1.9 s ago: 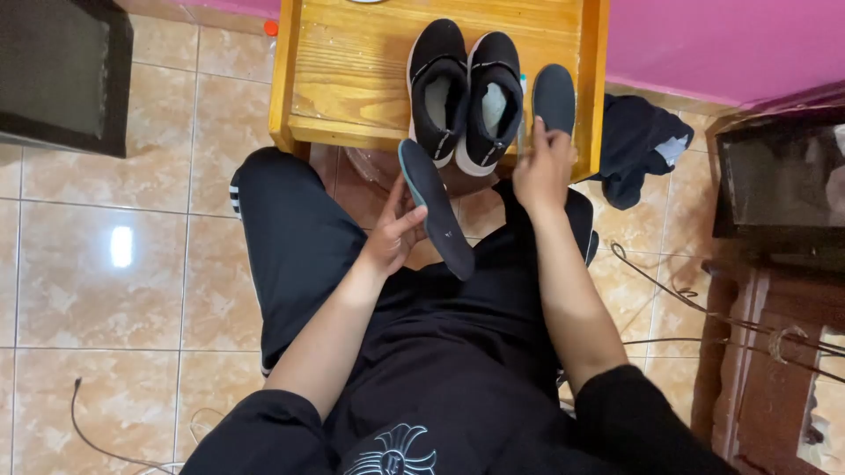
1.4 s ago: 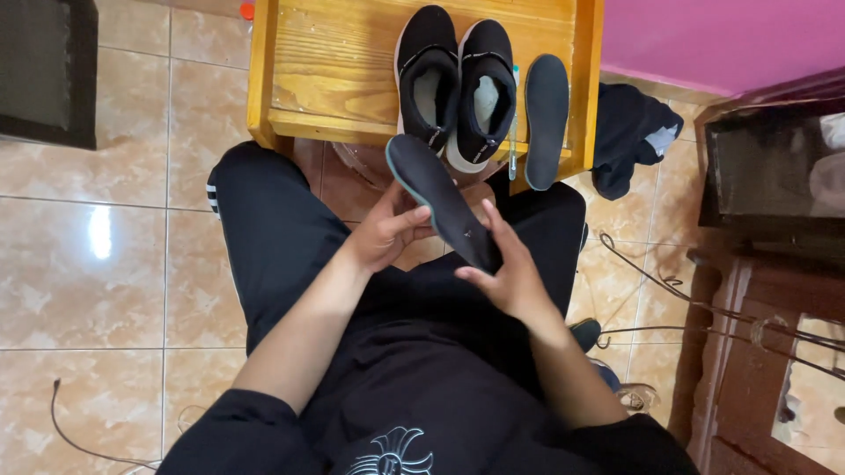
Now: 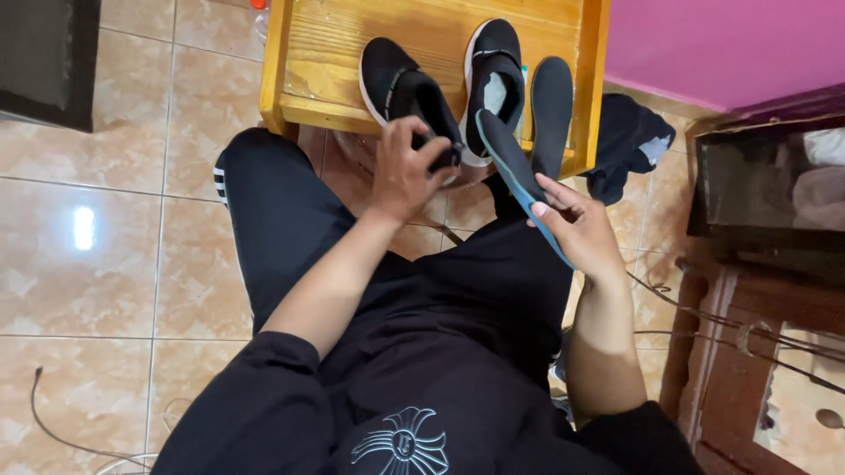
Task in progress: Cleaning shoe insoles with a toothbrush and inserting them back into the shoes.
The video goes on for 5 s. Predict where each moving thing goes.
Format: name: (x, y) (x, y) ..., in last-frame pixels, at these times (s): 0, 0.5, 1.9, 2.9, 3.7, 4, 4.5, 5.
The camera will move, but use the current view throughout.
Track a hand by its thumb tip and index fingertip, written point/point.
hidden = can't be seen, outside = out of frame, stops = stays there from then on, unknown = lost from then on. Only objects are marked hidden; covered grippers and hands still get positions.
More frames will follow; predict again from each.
black insole with blue underside: (520, 185) (492, 169) (461, 160) (478, 173) (450, 151) (446, 157) (439, 131) (434, 128)
left hand: (461, 170)/(446, 146) (420, 150)/(407, 110) (420, 147)/(404, 99) (410, 125)/(399, 123) (406, 122)/(398, 127) (400, 122)/(393, 132) (405, 121)/(398, 125) (406, 122)/(399, 125)
right hand: (537, 209)/(538, 175) (497, 189)/(500, 158) (442, 192)/(460, 103) (459, 156)/(465, 138) (444, 128)/(453, 123) (407, 131)/(421, 91) (450, 142)/(454, 118) (437, 133)/(435, 115)

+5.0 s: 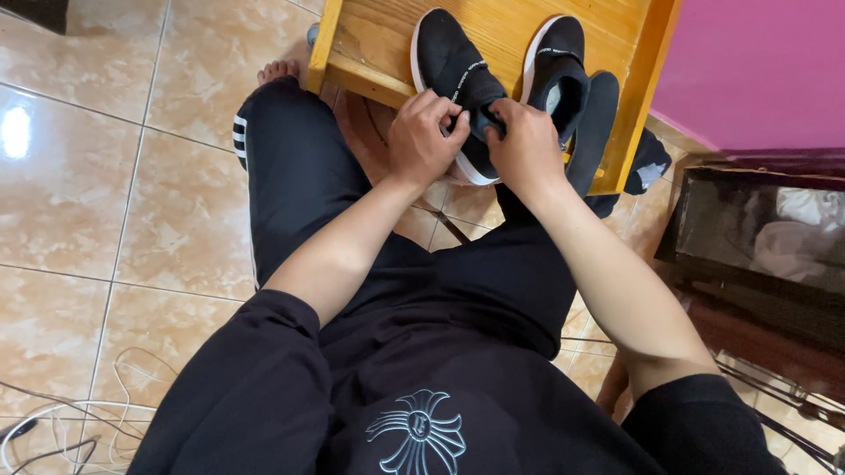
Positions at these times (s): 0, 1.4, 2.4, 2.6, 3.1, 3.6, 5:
black insole with blue underside: (488, 124) hidden hidden hidden hidden (504, 117) hidden
black slip-on sneaker with white sole: (459, 92) (460, 90) (448, 81) (448, 80) (452, 80) (457, 77) (443, 98)
left hand: (468, 114)/(458, 115) (469, 110)/(460, 115) (457, 104)/(451, 113) (456, 105)/(451, 112) (454, 101)/(448, 108) (455, 103)/(448, 109) (422, 39)/(415, 18)
right hand: (491, 130)/(493, 111) (480, 127)/(498, 108) (486, 123)/(495, 76) (489, 109)/(486, 102) (483, 102)/(497, 96) (526, 122)/(526, 105) (490, 129)/(482, 125)

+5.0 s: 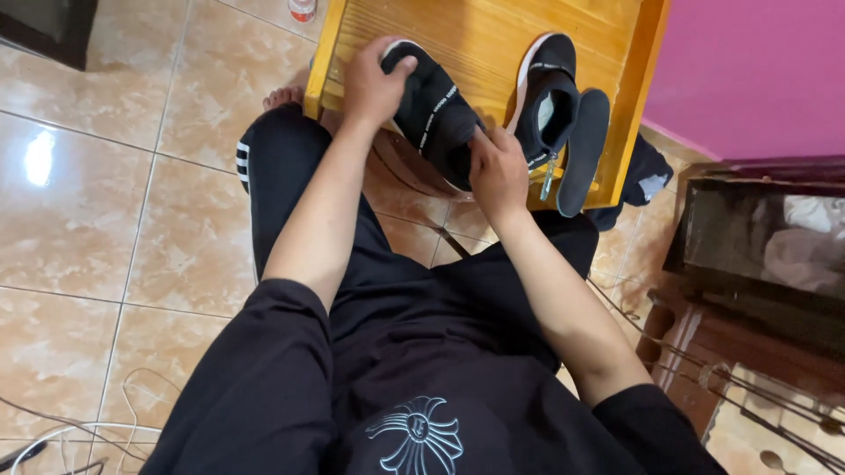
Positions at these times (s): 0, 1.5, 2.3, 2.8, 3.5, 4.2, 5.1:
left hand: (413, 59)/(405, 40) (394, 68)/(388, 39) (398, 62)/(399, 38) (391, 61)/(398, 42) (390, 63)/(405, 45) (374, 56)/(379, 34) (371, 59)/(375, 37)
right hand: (481, 142)/(473, 139) (451, 158)/(467, 161) (445, 139)/(429, 110) (442, 142)/(429, 123) (458, 153)/(454, 152) (519, 151)/(514, 131) (483, 124)/(486, 129)

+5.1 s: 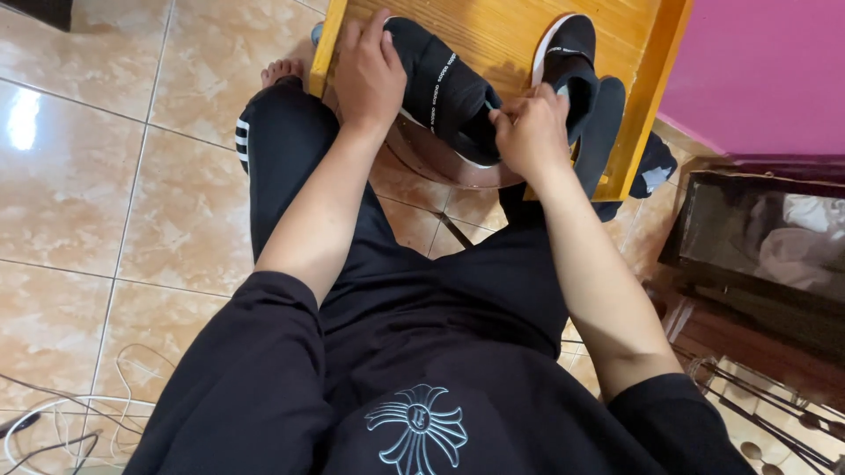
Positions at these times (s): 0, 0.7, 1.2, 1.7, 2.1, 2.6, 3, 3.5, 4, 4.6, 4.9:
left hand: (383, 35)/(388, 10) (388, 37)/(395, 9) (393, 49)/(405, 25) (378, 39)/(389, 13) (372, 39)/(381, 17) (382, 55)/(392, 9) (490, 95)/(494, 89) (495, 92)/(493, 92) (491, 86)/(490, 78) (473, 87)/(487, 64) (501, 100)/(506, 69)
right hand: (498, 110)/(500, 115) (474, 143)/(486, 153) (468, 163)/(481, 147) (489, 120)/(495, 143) (488, 112)/(496, 118) (495, 106)/(514, 101) (504, 120)/(511, 104) (512, 119)/(525, 125) (511, 115)/(521, 125) (501, 117)/(516, 98) (507, 133)/(530, 115)

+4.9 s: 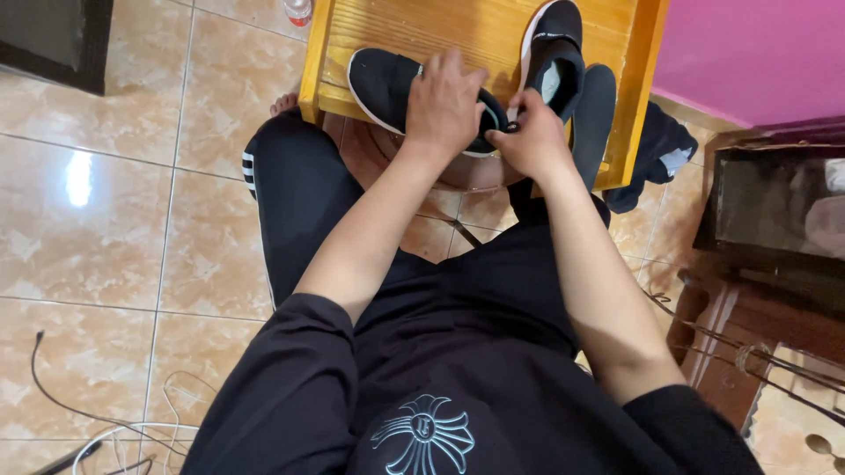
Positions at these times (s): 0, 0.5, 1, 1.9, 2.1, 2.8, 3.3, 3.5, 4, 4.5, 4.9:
black slip-on sneaker with white sole: (425, 102) (426, 105) (433, 106) (436, 106) (430, 117) (431, 115) (441, 144) (442, 149) (441, 150) (443, 146) (442, 142)
left hand: (482, 104)/(482, 74) (502, 126)/(481, 132) (494, 111)/(484, 114) (499, 131)/(502, 124) (478, 143)/(481, 135) (477, 145)/(488, 123) (428, 180)/(454, 139) (425, 200)/(433, 110) (405, 195)/(416, 123) (419, 202)/(415, 124) (424, 201)/(417, 126)
right hand: (492, 134)/(513, 114) (497, 133)/(507, 122) (503, 137)/(506, 129) (507, 139)/(508, 133) (500, 140)/(504, 126) (503, 141)/(505, 127) (500, 155)/(508, 143) (504, 154)/(508, 139) (457, 186)/(453, 143) (471, 178)/(471, 124) (471, 164)/(488, 109)

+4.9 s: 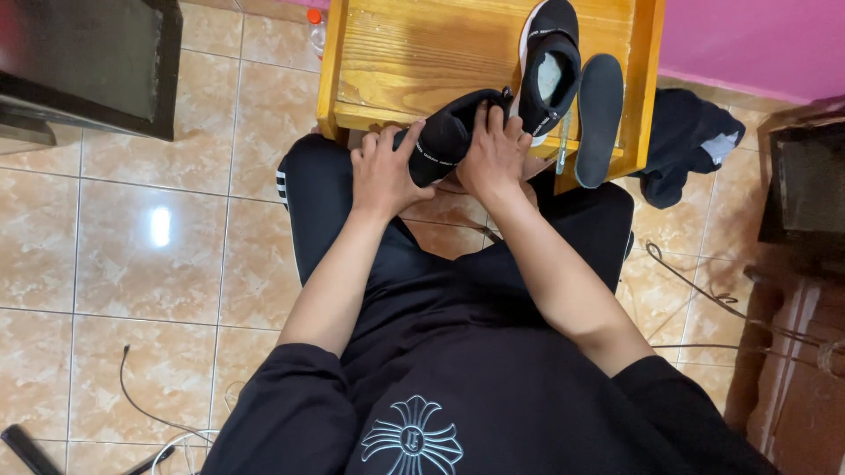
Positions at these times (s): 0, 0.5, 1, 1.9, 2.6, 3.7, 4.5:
black slip-on sneaker with white sole: (445, 136) (448, 140) (439, 131) (461, 102) (465, 89) (467, 87) (460, 71)
black insole with blue underside: (598, 120) (598, 120) (598, 120) (598, 120) (600, 120) (601, 135) (410, 131)
left hand: (433, 192)/(420, 123) (430, 191)/(419, 126) (414, 173)/(435, 104) (449, 191)/(445, 123) (481, 185)/(481, 138) (470, 159)/(463, 78) (446, 144)/(468, 105)
right hand: (476, 155)/(486, 101) (505, 121)/(492, 93) (497, 130)/(497, 119) (520, 189)/(513, 179) (586, 179)/(630, 143) (620, 193)/(631, 168) (553, 165)/(602, 135)

